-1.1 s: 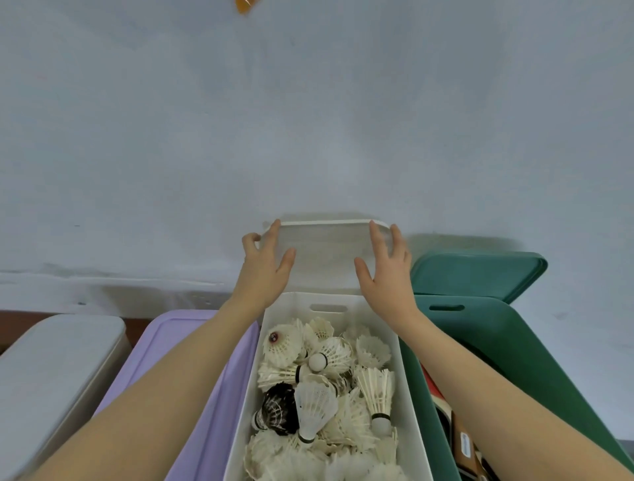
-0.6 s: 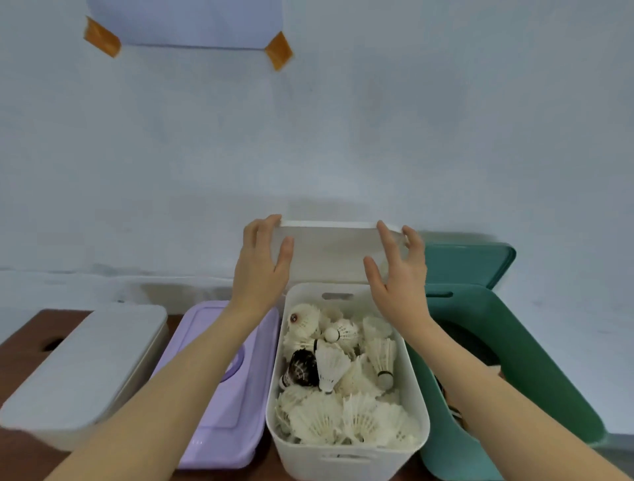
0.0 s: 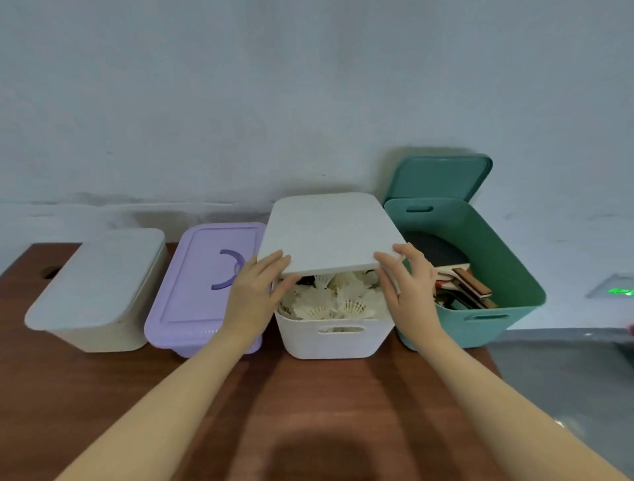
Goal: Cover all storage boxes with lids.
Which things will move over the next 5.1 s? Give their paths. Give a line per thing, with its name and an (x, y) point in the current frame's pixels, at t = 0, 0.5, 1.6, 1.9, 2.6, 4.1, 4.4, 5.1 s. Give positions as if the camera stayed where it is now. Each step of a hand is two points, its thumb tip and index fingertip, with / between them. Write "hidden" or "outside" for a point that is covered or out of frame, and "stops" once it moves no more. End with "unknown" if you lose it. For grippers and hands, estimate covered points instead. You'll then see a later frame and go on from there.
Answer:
white plastic box lid: (330, 232) (335, 259) stops
green plastic box lid: (439, 180) (439, 180) (439, 180) (439, 180) (439, 180) (441, 173) (458, 157) (468, 230)
left hand: (296, 272)/(286, 260) (308, 316)/(294, 304) (313, 250)/(303, 230) (314, 238)/(303, 217) (309, 233)/(301, 218) (432, 169)/(417, 141) (447, 146)/(434, 112) (469, 272)/(444, 261)
right hand: (382, 269)/(379, 255) (387, 327)/(386, 312) (351, 253)/(356, 231) (343, 236)/(348, 217) (344, 235)/(350, 218) (471, 168)/(487, 140) (497, 149)/(518, 115) (518, 270)/(522, 252)

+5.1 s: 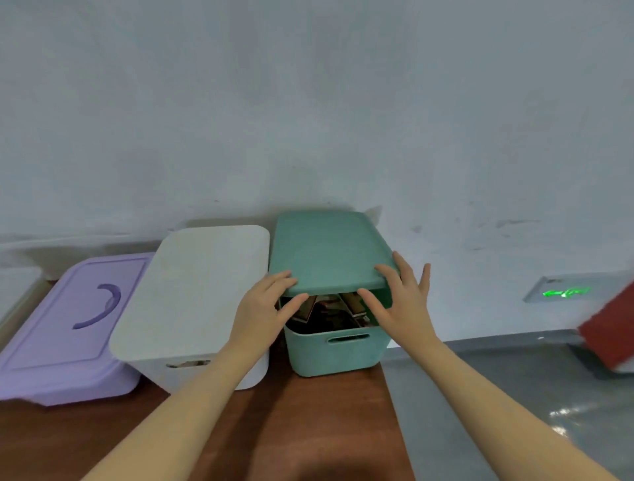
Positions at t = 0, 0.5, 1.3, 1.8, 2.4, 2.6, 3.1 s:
green plastic box lid: (330, 250) (334, 270) (332, 271) (333, 271) (331, 274) (331, 278) (329, 282)
left hand: (305, 295)/(295, 284) (315, 331)/(301, 322) (314, 335)/(300, 326) (316, 328)/(305, 324) (315, 282)/(307, 261) (312, 264)/(304, 245) (313, 250)/(301, 232)
right hand: (360, 289)/(375, 269) (368, 325)/(379, 313) (370, 331)/(382, 312) (379, 321)/(383, 311) (356, 278)/(358, 263) (348, 261)/(350, 245) (339, 250)/(345, 231)

